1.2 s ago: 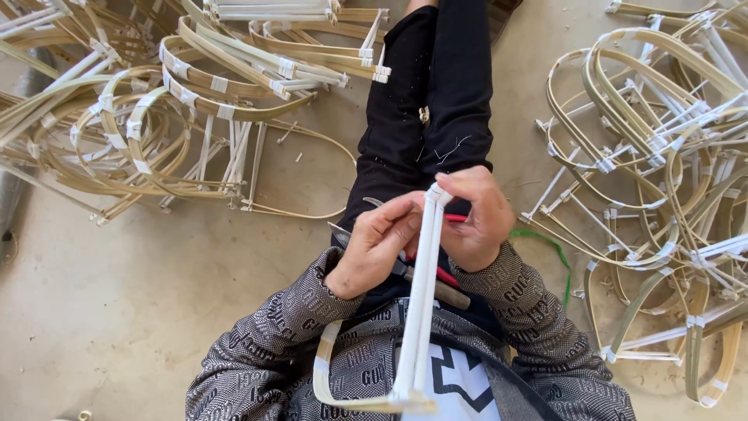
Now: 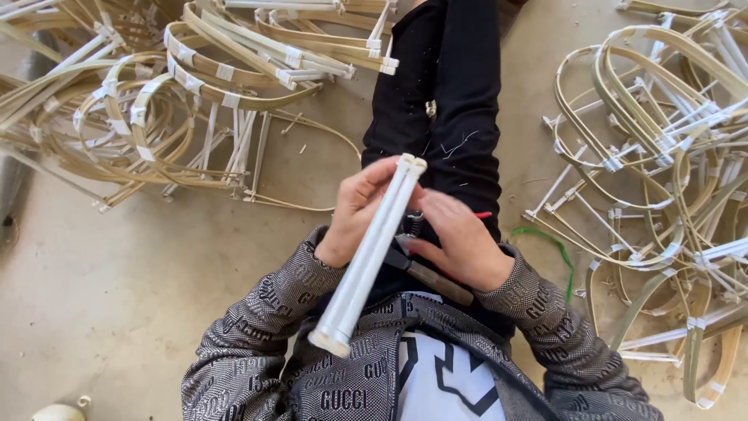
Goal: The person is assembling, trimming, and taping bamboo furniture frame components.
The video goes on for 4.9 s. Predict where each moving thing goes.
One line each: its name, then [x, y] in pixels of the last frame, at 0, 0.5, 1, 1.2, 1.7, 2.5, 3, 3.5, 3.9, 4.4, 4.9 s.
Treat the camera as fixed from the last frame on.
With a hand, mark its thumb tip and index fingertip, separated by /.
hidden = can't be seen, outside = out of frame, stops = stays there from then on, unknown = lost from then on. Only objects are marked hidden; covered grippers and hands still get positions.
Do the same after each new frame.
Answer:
D-shaped bamboo frame with white crossbars: [369, 255] [362, 296] [383, 272] [370, 183] [384, 281] [409, 319] [386, 309] [379, 319] [398, 315] [363, 282] [414, 305]
red-handled pruning shears: [438, 219] [430, 202] [474, 197] [493, 201] [431, 195] [495, 223] [721, 212] [447, 241] [444, 235] [434, 201] [412, 189]
left hand: [405, 193]/[419, 170] [374, 211]/[388, 190] [381, 200]/[393, 179] [311, 147]/[303, 108] [424, 224]/[435, 188] [414, 233]/[430, 213] [404, 225]/[421, 196] [403, 242]/[421, 224] [406, 240]/[421, 227] [391, 215]/[408, 190] [411, 220]/[425, 190]
right hand: [414, 238]/[411, 204] [442, 244]/[437, 176] [467, 222]/[473, 166] [461, 233]/[467, 166] [411, 224]/[409, 200] [514, 233]/[525, 182] [682, 213]/[683, 183] [438, 271]/[444, 203] [444, 243]/[442, 214] [425, 234]/[441, 176] [431, 219]/[441, 204]

